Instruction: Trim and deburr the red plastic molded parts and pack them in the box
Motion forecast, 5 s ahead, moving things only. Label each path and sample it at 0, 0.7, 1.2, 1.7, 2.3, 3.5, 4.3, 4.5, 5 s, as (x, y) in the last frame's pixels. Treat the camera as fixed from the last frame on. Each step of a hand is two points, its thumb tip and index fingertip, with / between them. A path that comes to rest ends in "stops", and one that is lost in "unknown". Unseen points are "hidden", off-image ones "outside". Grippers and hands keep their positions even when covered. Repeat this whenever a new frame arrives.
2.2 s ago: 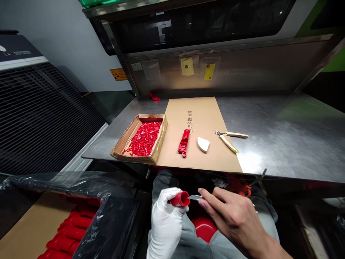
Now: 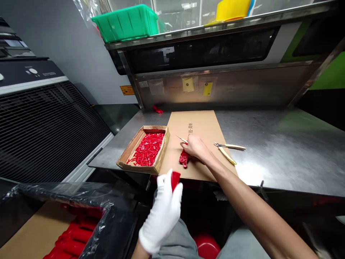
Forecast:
red plastic molded tube: (175, 180) (179, 155) stops
red plastic molded tube: (184, 156) (214, 188) (189, 212) (192, 210) (193, 210) (195, 220) (192, 216) stops
cream-handled utility knife: (184, 141) (228, 184) (210, 208) (210, 208) (219, 204) (210, 208) (208, 210) (206, 213) (207, 207)
left hand: (180, 191)/(183, 181) (220, 198)/(211, 178) (186, 219)/(192, 205) (192, 212)/(195, 202) (198, 212)/(194, 206) (200, 226)/(196, 211) (198, 219)/(194, 211) (199, 221)/(192, 210) (200, 217)/(195, 209)
right hand: (180, 144)/(183, 144) (212, 191)/(209, 182) (216, 212)/(208, 202) (216, 213)/(209, 201) (206, 209)/(211, 218) (213, 210)/(206, 202) (211, 212)/(208, 208) (211, 215)/(208, 213) (196, 209)/(206, 221)

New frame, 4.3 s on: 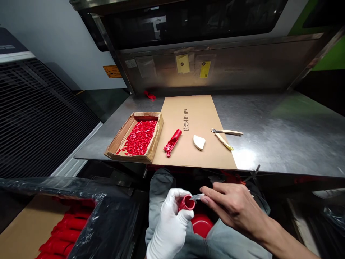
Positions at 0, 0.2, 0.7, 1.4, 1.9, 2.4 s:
red plastic molded tube: (187, 204) (185, 203) (187, 203) (200, 220) (201, 226) (176, 220)
cream-handled utility knife: (203, 196) (201, 200) (202, 194) (204, 202) (206, 146) (200, 135)
left hand: (193, 206)/(189, 198) (194, 208)/(187, 198) (195, 204)/(190, 197) (199, 217)/(200, 217) (197, 203)/(205, 202) (178, 194)/(182, 200)
right hand: (207, 199)/(203, 195) (206, 202)/(203, 199) (191, 197)/(201, 207) (203, 211)/(217, 216) (199, 153)/(201, 156) (194, 146)/(200, 142)

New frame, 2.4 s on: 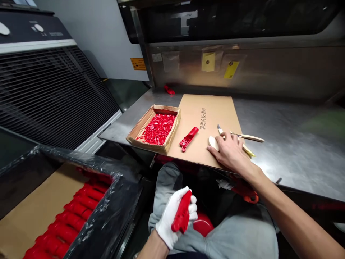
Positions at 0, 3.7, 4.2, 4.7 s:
red plastic molded tube: (182, 212) (177, 222) stops
white wedge-shaped polishing pad: (213, 143) (176, 236) (178, 238) (180, 229)
left hand: (187, 189)/(190, 195) (190, 180)/(195, 193) (191, 182)/(194, 190) (190, 181)/(198, 191)
right hand: (209, 146)/(215, 143) (191, 223)/(182, 211) (187, 226)/(183, 219) (189, 223)/(184, 216)

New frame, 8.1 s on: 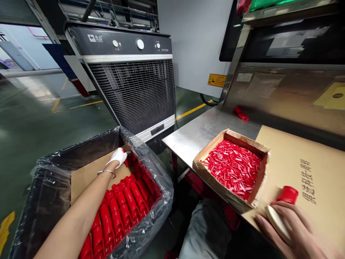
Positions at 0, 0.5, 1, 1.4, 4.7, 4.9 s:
red plastic molded tube: hidden (134, 164) (139, 177) stops

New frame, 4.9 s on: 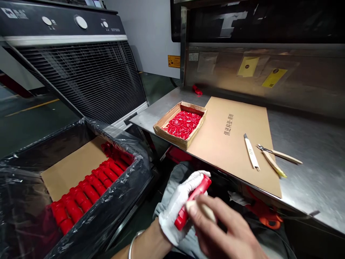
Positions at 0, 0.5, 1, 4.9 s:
white wedge-shaped polishing pad: (202, 211) (206, 192) (206, 190) (222, 148)
orange-handled metal tool: (267, 217) (267, 217) (267, 217) (231, 205)
left hand: (202, 176)/(206, 174) (202, 173)/(203, 181) (203, 174)/(206, 176) unknown
right hand: (203, 217)/(193, 202) (203, 209)/(195, 193) (204, 209)/(195, 192) (224, 208)/(221, 209)

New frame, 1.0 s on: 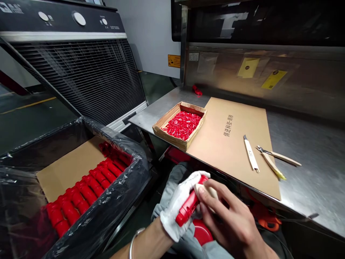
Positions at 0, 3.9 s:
white wedge-shaped polishing pad: (206, 192) (222, 149)
orange-handled metal tool: (267, 219) (243, 210)
right hand: (204, 212)/(195, 196) (223, 209)/(220, 210)

